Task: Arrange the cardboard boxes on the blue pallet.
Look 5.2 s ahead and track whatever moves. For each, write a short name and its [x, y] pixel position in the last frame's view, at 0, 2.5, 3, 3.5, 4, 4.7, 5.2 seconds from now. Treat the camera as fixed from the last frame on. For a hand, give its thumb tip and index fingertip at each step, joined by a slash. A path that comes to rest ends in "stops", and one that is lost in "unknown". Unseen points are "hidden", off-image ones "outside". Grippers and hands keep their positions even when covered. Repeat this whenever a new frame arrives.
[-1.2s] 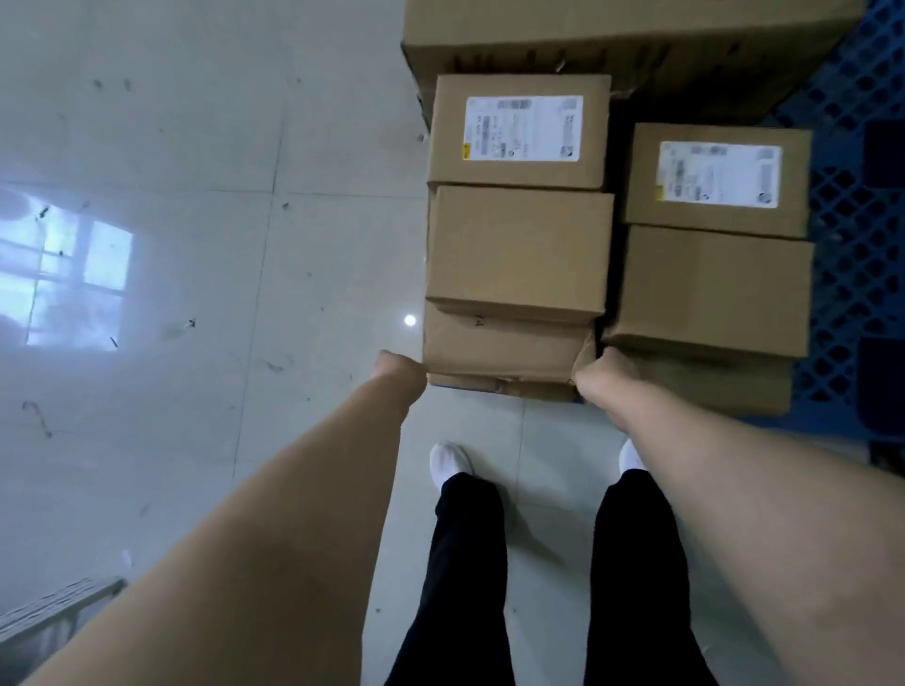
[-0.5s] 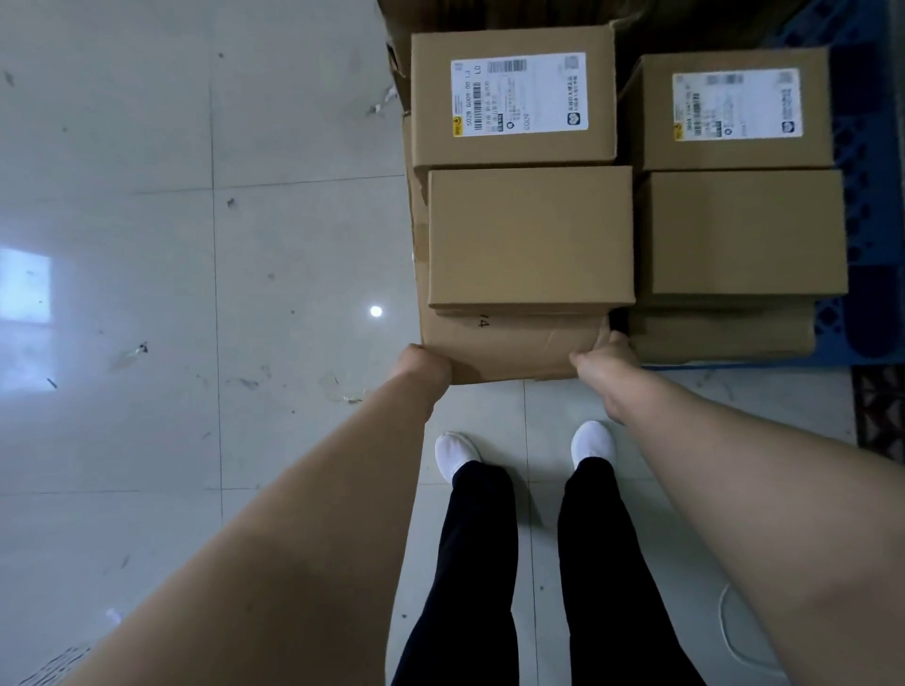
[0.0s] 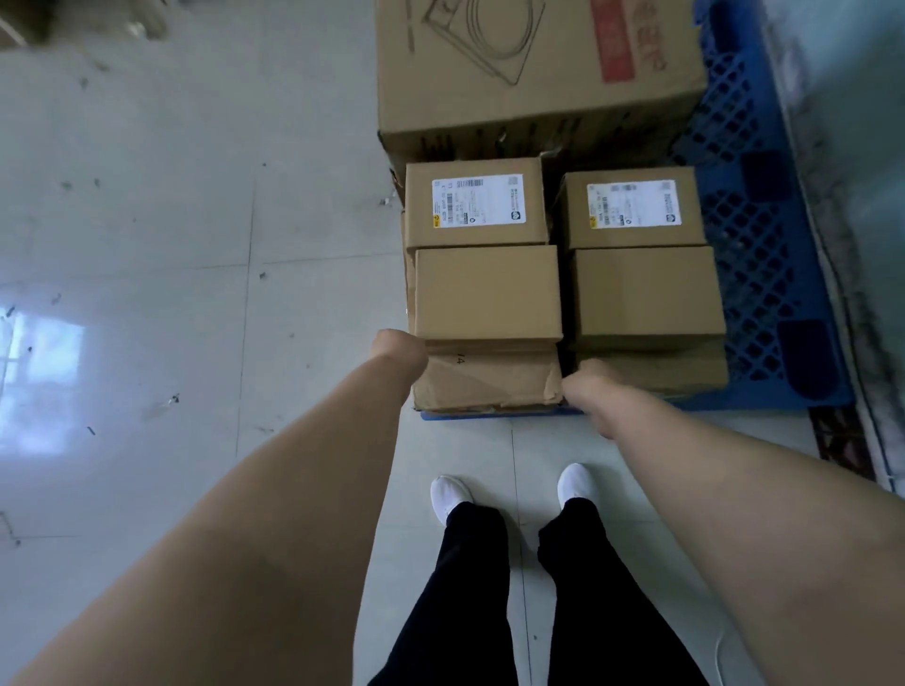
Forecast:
large cardboard box with black Chinese characters: [399, 178] [399, 178] [399, 178] [399, 178] [399, 178] [509, 164] [515, 171]
left hand: [405, 355]/[410, 355] outside unknown
right hand: [573, 386]/[577, 383] outside unknown

